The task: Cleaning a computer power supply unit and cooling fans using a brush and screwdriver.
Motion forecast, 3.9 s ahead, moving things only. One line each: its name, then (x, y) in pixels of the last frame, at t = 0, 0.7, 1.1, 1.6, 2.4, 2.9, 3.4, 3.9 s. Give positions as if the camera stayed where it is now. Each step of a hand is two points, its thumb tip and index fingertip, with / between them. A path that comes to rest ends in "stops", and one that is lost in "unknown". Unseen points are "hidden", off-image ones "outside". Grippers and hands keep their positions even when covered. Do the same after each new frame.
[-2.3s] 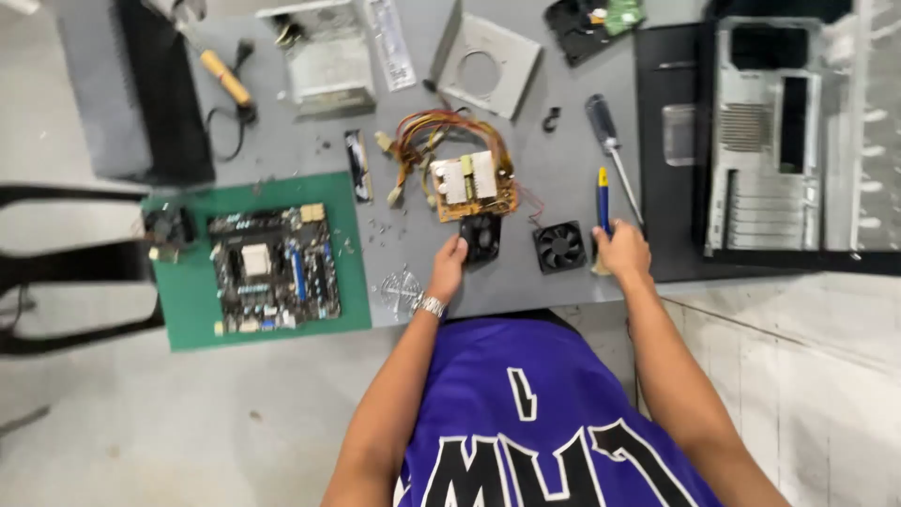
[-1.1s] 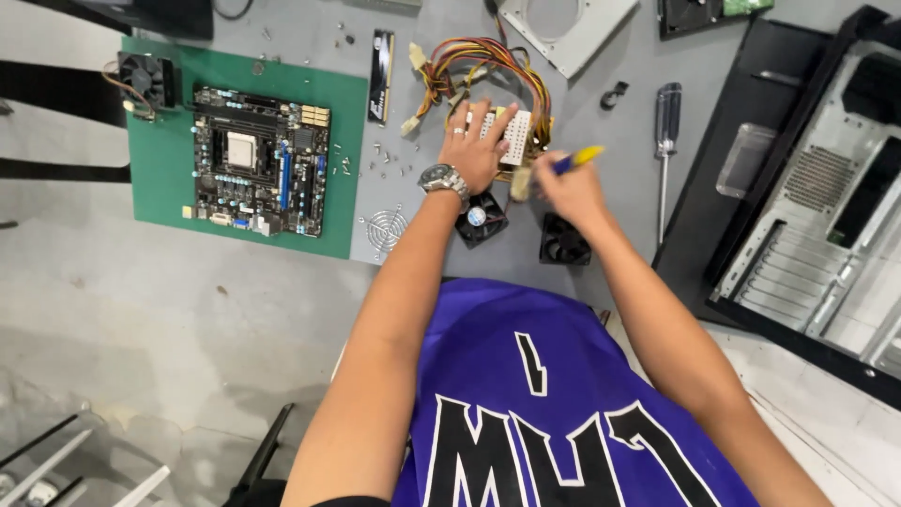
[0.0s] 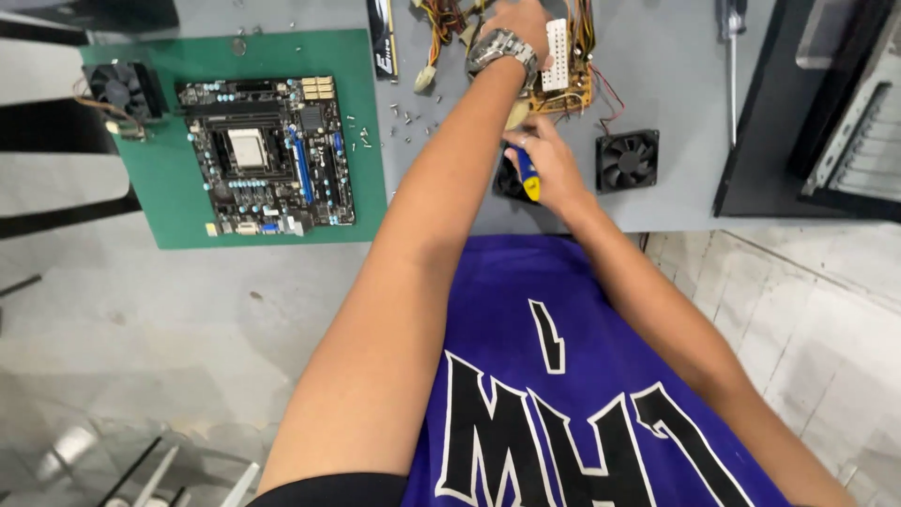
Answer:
blue and yellow handled brush: (524, 158) (566, 141) (587, 129) (598, 122) (589, 119) (595, 104) (623, 88) (661, 28)
left hand: (551, 53)/(545, 16) (546, 55)/(547, 30) (534, 50)/(551, 28) (551, 62)/(552, 18) (569, 79)/(562, 17) (567, 82)/(557, 21) (567, 89)/(553, 29) (579, 95)/(555, 19)
right hand: (509, 149)/(503, 133) (547, 135)/(545, 126) (567, 116)/(569, 104) (581, 115)/(583, 102) (572, 118)/(578, 103) (578, 99)/(581, 88) (598, 82)/(597, 84) (633, 37)/(634, 40)

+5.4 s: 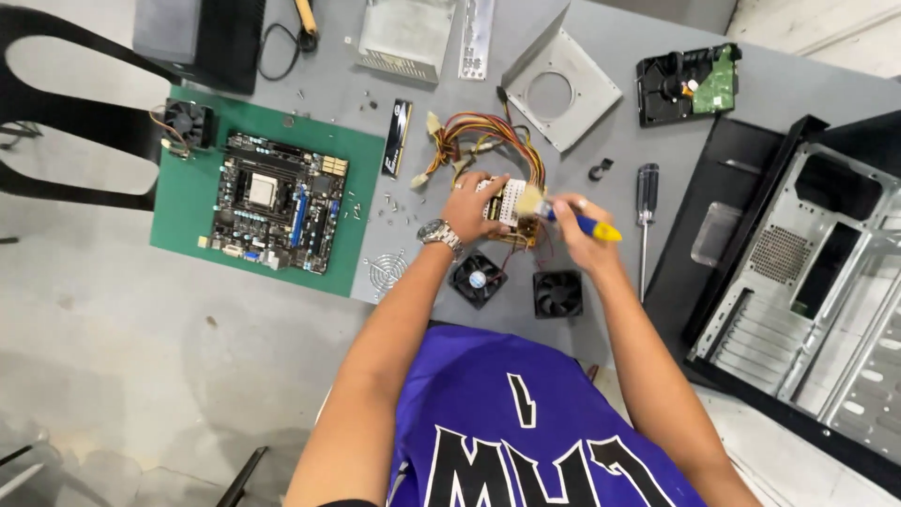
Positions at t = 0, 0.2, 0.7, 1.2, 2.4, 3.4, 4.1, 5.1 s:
blue and yellow handled brush: (569, 217) (533, 208) (524, 213) (507, 238) (497, 232) (499, 232) (445, 253) (491, 243)
power supply circuit board with colored wires: (503, 207) (500, 205) (499, 203) (497, 200) (499, 200) (489, 206) (479, 202) (489, 197)
left hand: (508, 232)/(507, 175) (510, 232)/(508, 175) (503, 238)/(498, 165) (480, 226)/(486, 173) (479, 225)/(485, 173) (471, 238)/(465, 180) (469, 186)/(473, 176) (476, 201)/(455, 177)
right hand: (558, 204)/(551, 204) (519, 205)/(515, 201) (516, 208)/(515, 203) (492, 228)/(485, 223) (485, 226)/(489, 219) (484, 227)/(492, 204) (435, 249)/(442, 230) (478, 236)/(482, 233)

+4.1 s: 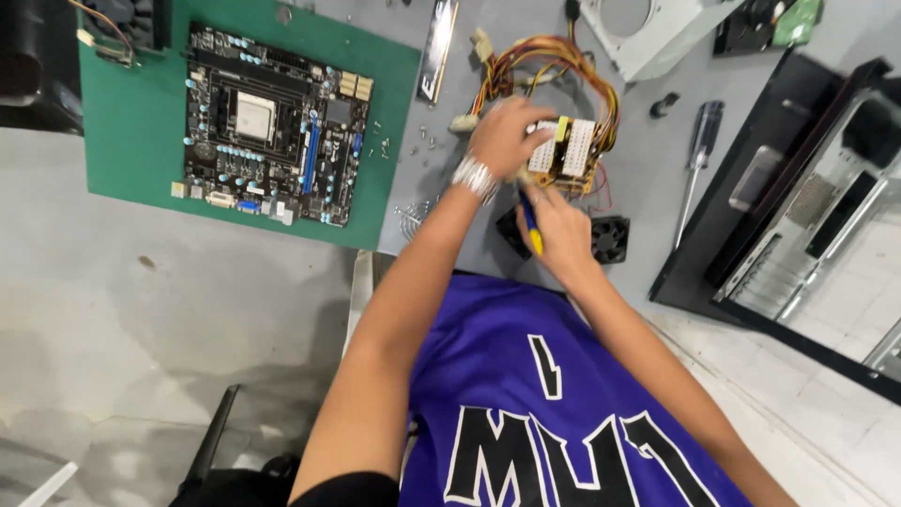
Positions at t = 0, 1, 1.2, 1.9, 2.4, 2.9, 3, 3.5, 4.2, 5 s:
blue and yellow handled brush: (529, 214) (586, 204) (571, 206) (661, 116) (599, 72) (621, 63) (641, 63) (628, 70) (628, 155) (608, 182)
power supply circuit board with colored wires: (560, 149) (570, 143) (572, 152) (571, 139) (567, 140) (569, 136) (572, 131) (568, 136) (559, 151) (559, 152)
left hand: (551, 129)/(554, 116) (554, 147)/(525, 115) (553, 164)/(527, 143) (552, 150)/(527, 119) (549, 151)/(526, 132) (549, 145)/(528, 129) (551, 140)/(529, 125) (551, 150)/(529, 126) (535, 158)/(524, 144) (541, 156)/(528, 142)
right hand: (518, 209)/(525, 186) (569, 195)/(573, 191) (553, 205)/(552, 197) (648, 107)/(642, 110) (581, 68)/(583, 74) (615, 58)/(610, 69) (632, 61)/(624, 70) (619, 62)/(622, 76) (632, 146)/(622, 159) (601, 166)/(594, 186)

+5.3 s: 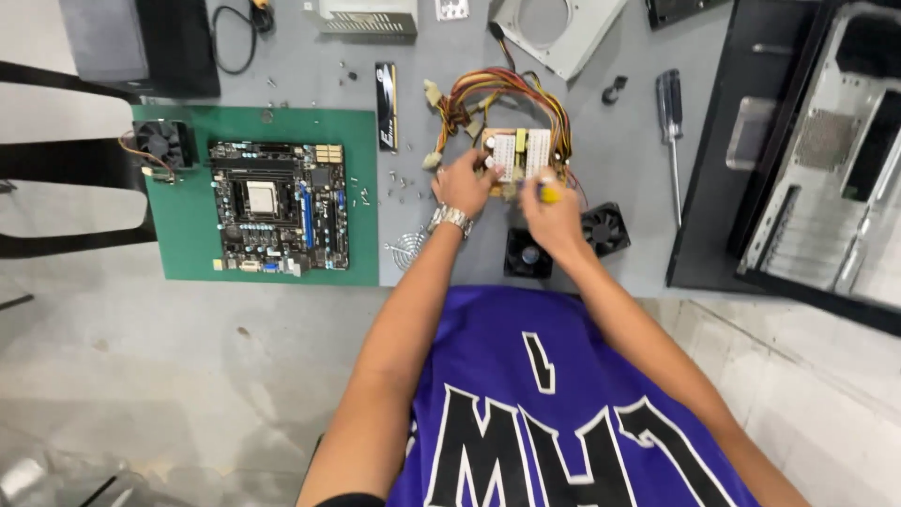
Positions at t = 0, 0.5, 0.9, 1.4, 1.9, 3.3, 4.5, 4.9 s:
blue and yellow handled brush: (536, 192) (546, 181) (574, 181) (594, 190) (584, 185) (544, 229) (635, 197) (641, 196)
left hand: (498, 169)/(488, 157) (500, 169)/(490, 161) (502, 165)/(489, 156) (500, 166)/(487, 153) (538, 161)/(513, 132) (548, 167)/(511, 144) (498, 207)/(490, 194) (497, 201)/(488, 196)
right hand: (529, 180)/(530, 191) (537, 174)/(538, 185) (560, 172)/(568, 190) (576, 181)/(596, 203) (585, 179)/(595, 189) (546, 231)/(545, 221) (632, 214)/(626, 192) (550, 197)/(543, 164)

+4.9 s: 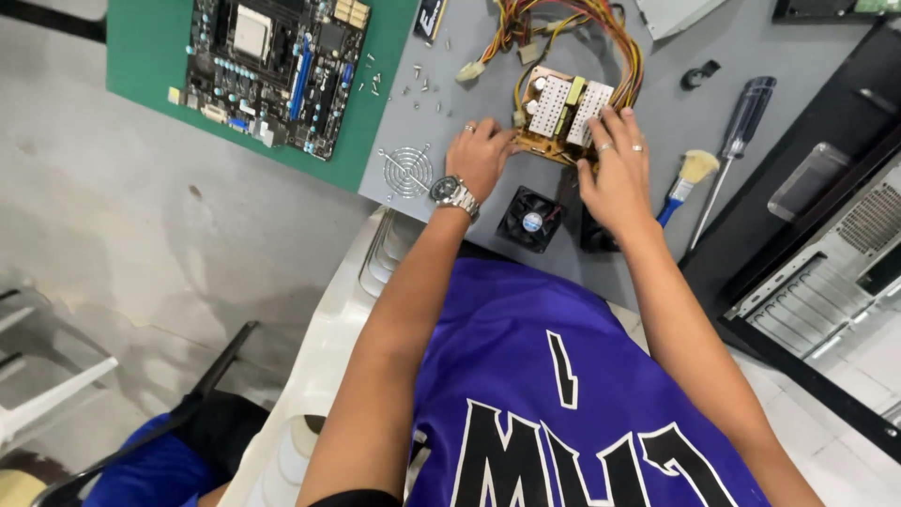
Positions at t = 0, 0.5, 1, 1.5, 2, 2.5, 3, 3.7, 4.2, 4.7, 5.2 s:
left hand: (520, 145)/(511, 136) (521, 140)/(510, 134) (514, 154)/(506, 128) (511, 160)/(511, 132) (510, 160)/(513, 118) (512, 163)/(523, 129) (511, 163)/(521, 131) (511, 162)/(522, 133) (510, 158)/(520, 130) (511, 160)/(521, 132) (503, 148)/(512, 114)
right hand: (581, 162)/(590, 121) (571, 173)/(583, 126) (526, 177)/(524, 141) (526, 191)/(535, 161) (600, 160)/(606, 167) (590, 160)/(602, 174) (591, 164)/(599, 167) (606, 148)/(608, 149) (603, 141)/(620, 122) (606, 136)/(617, 134) (645, 215)/(659, 219)

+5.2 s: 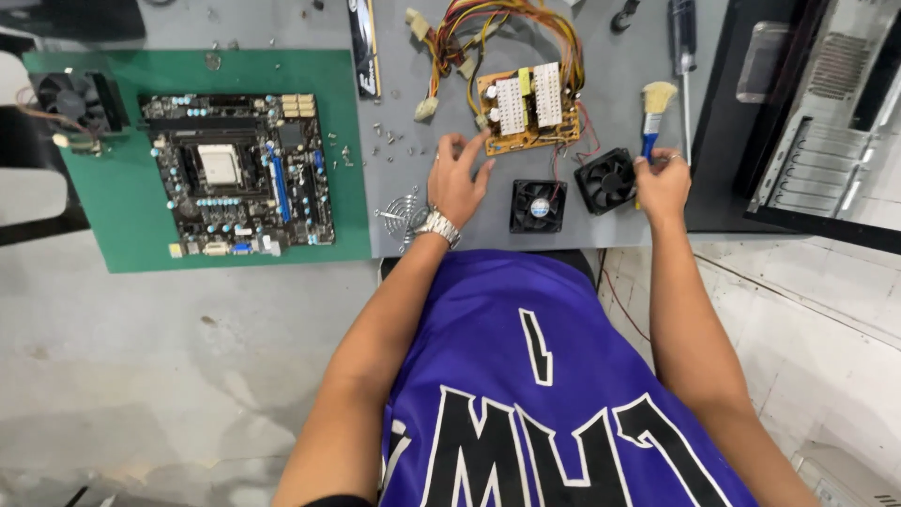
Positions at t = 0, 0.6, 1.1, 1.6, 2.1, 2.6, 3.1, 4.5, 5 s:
blue and yellow handled brush: (649, 141) (668, 125) (603, 143) (565, 141) (557, 140) (532, 149) (530, 142) (548, 164) (503, 181)
left hand: (491, 162)/(489, 130) (527, 138)/(515, 73) (523, 136)/(514, 74) (521, 139)/(513, 80) (518, 135)/(513, 77) (517, 134)/(511, 78) (516, 135)/(510, 77) (514, 108)/(513, 77) (517, 111)/(513, 83)
right hand: (638, 159)/(652, 156) (710, 158)/(669, 117) (601, 139)/(595, 124) (552, 137)/(547, 127) (553, 131)/(546, 138) (525, 152)/(530, 138) (524, 142)/(529, 146) (542, 165)/(542, 157) (498, 185)/(497, 159)

